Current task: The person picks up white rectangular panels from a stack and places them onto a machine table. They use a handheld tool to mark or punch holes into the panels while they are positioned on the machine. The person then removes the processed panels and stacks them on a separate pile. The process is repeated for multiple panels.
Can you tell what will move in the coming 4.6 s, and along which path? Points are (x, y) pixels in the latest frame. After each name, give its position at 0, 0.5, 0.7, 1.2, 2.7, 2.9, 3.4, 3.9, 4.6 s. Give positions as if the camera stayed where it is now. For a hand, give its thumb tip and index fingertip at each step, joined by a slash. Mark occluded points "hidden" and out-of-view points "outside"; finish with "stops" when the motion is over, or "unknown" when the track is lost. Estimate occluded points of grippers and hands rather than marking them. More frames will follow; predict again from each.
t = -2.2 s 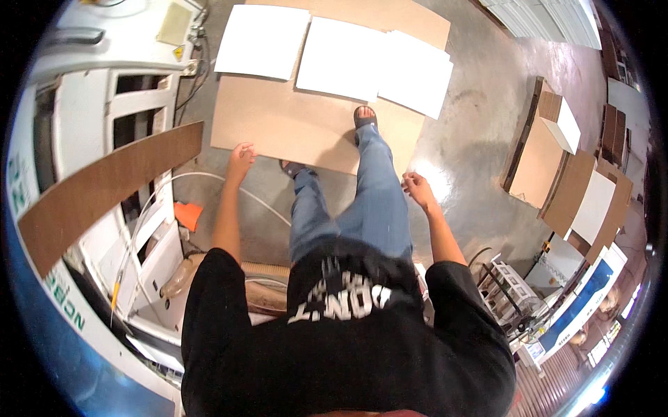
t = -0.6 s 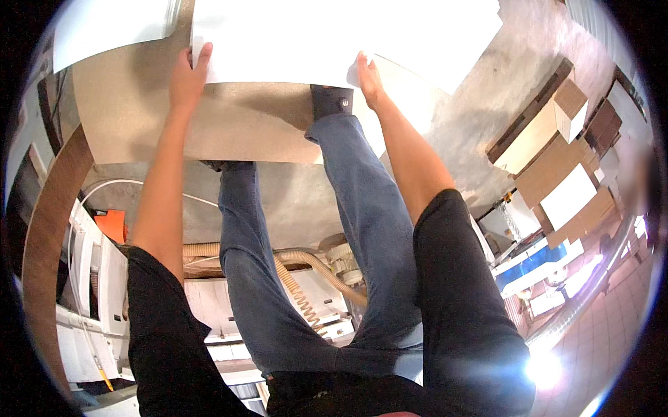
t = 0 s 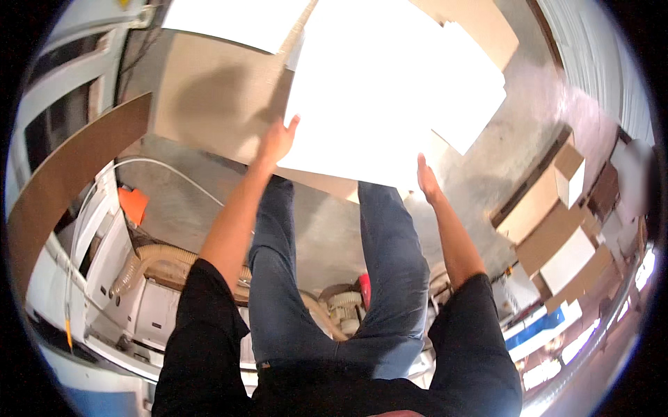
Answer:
small stack of white panels: (360, 94) (236, 285) (185, 348) (201, 390) (171, 369) (170, 370) (170, 367) (174, 364) (175, 370)
yellow air blow gun: (69, 334) (69, 334) (69, 334) (69, 334) (66, 329) (76, 336) (64, 313) hidden hidden
left hand: (303, 115)/(286, 125) (219, 270)/(238, 273) (205, 362)/(221, 352) (256, 394)/(256, 380) (207, 377)/(219, 370) (207, 378)/(218, 372) (208, 378)/(219, 374) (211, 377)/(221, 372) (205, 380)/(215, 374)
right hand: (424, 156)/(417, 159) (341, 231)/(366, 225) (270, 284)/(298, 243) (161, 372)/(149, 343) (63, 316)/(61, 306) (76, 321)/(76, 315) (64, 301)/(58, 290) (93, 329)/(89, 317) (101, 349)/(105, 344)

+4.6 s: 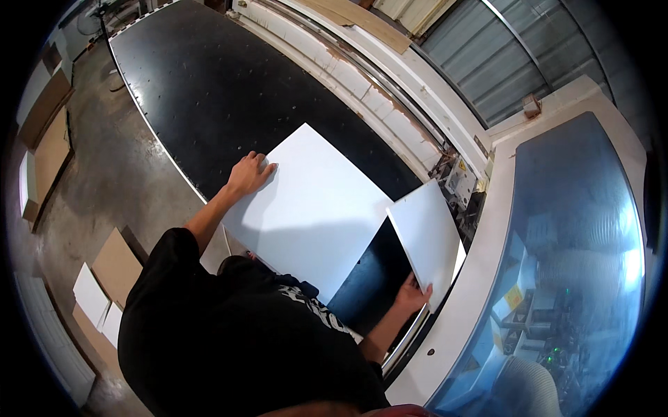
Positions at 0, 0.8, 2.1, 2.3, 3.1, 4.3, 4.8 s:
small stack of white panels: (308, 208) (269, 241) (312, 211) (312, 200) stops
white square panel: hidden hidden hidden (324, 212) (417, 249) (433, 242) (436, 244)
white square panel with drilled holes: (428, 238) (322, 189) (224, 108) stops
left hand: (275, 165)/(263, 158) (238, 156)/(236, 141) (268, 189)/(268, 158) (283, 194)/(291, 166) (373, 257)/(387, 240) (382, 260)/(412, 251) (389, 267)/(419, 252)
right hand: (434, 284)/(430, 274) (342, 249)/(338, 238) (329, 263)/(332, 251) (335, 272)/(339, 262) (389, 280)/(405, 278) (404, 280)/(420, 278) (411, 279)/(427, 280)

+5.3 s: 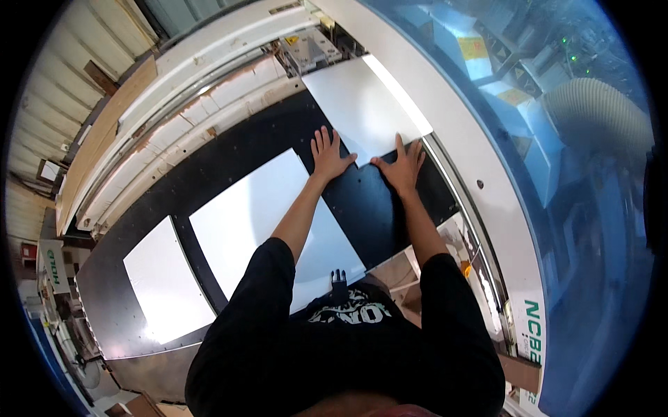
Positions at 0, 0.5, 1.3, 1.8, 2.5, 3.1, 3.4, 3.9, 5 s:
white square panel: (365, 108) (374, 119) (368, 116) (368, 110) (368, 107) hidden hidden hidden hidden
left hand: (356, 157)/(333, 131) (361, 155)/(337, 130) (361, 155)/(336, 130) (361, 155)/(336, 130) (350, 162)/(343, 142) (240, 358)/(232, 353) (220, 377)/(211, 371) (300, 382)/(305, 382) (209, 416)/(213, 414)
right hand: (371, 160)/(401, 135) (375, 163)/(406, 136) (373, 162)/(404, 136) (375, 162)/(406, 136) (390, 143)/(404, 135) (236, 231)/(236, 219) (198, 358)/(194, 356) (194, 394)/(193, 394) (175, 379)/(177, 378)

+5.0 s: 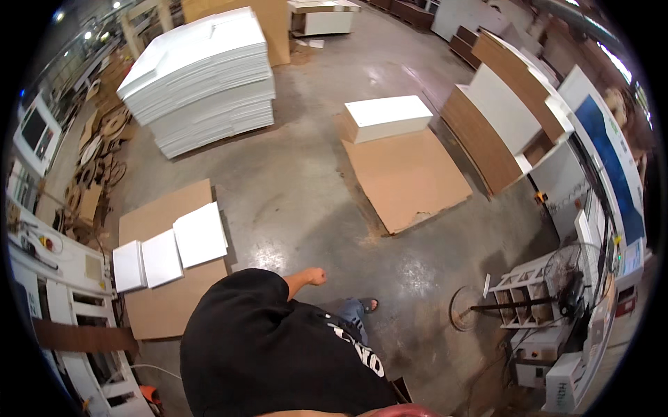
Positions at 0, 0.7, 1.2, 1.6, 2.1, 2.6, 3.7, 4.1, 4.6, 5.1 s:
black air blow gun: hidden hidden hidden hidden (601, 171) (601, 171) (601, 171) (601, 171) (602, 172) (598, 201)
left hand: (325, 281)/(322, 281) (402, 254)/(397, 255) (460, 216)/(455, 216) (500, 235)/(499, 237) (518, 219)/(516, 221) (537, 200)/(534, 202) (552, 184)/(550, 186) (570, 184)/(569, 185) (599, 174)/(599, 168) (592, 203)/(590, 207)
right hand: (361, 352)/(357, 353) (469, 302)/(466, 301) (453, 310)/(447, 311) (477, 278)/(473, 279) (496, 256)/(492, 256) (520, 231)/(518, 233) (543, 215)/(541, 218) (556, 214)/(552, 216) (593, 212)/(592, 213) (592, 233)/(590, 234)

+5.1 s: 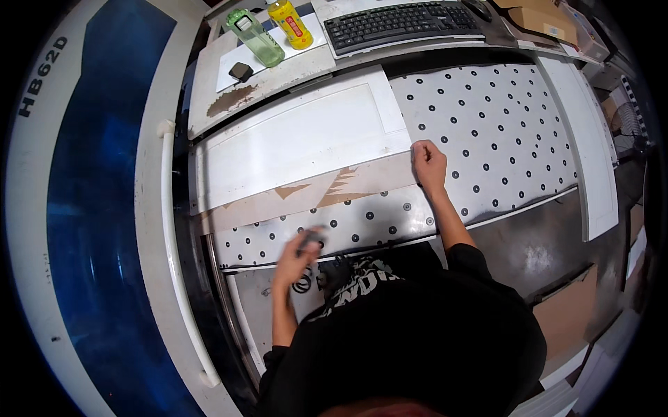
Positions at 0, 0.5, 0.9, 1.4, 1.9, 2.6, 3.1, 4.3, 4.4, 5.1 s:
black air blow gun: (309, 240) (319, 220) (293, 214) (284, 267) (257, 245) (333, 164) (308, 239) (292, 295) (292, 296) (211, 260)
long white door panel: (303, 141) (303, 141) (303, 141) (303, 141) (286, 144) (319, 179) (322, 186) stops
left hand: (319, 245)/(319, 234) (335, 224)/(343, 224) (311, 212)/(319, 215) (302, 276)/(322, 263) (274, 238)/(281, 234) (349, 163)/(345, 179) (329, 242)/(339, 239) (314, 304)/(327, 292) (313, 306)/(327, 294) (222, 248)/(231, 254)
right hand: (416, 145)/(415, 149) (419, 141)/(418, 147) (421, 141)/(420, 146) (377, 119)/(376, 124) (317, 157)/(313, 155) (369, 202)/(362, 200) (436, 131)/(443, 115) stops

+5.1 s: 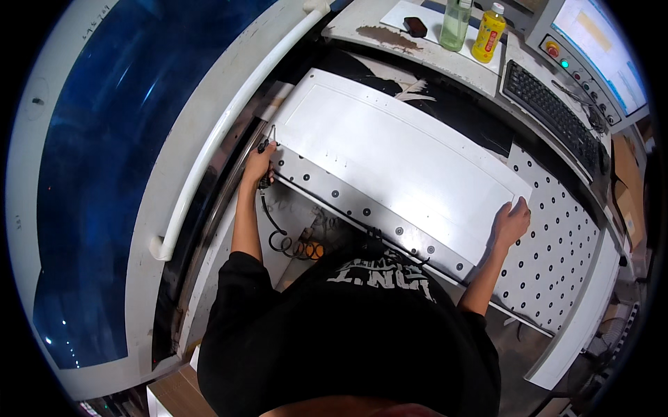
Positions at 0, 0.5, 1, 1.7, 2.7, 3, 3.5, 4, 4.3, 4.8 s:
black air blow gun: (263, 146) (323, 121) (382, 230) (455, 284) (474, 312) (464, 309) (429, 277) (445, 310) (446, 304) (454, 333)
long white door panel: (397, 165) (406, 163) (412, 162) (415, 161) (429, 165) (422, 164) (415, 160) (413, 161) stops
left hand: (274, 143)/(275, 155) (335, 122)/(340, 133) (375, 244)/(374, 253) (443, 300)/(438, 311) (461, 327)/(450, 322) (451, 318)/(440, 321) (423, 293)/(414, 304) (433, 326)/(417, 321) (434, 320)/(415, 319) (442, 345)/(423, 332)

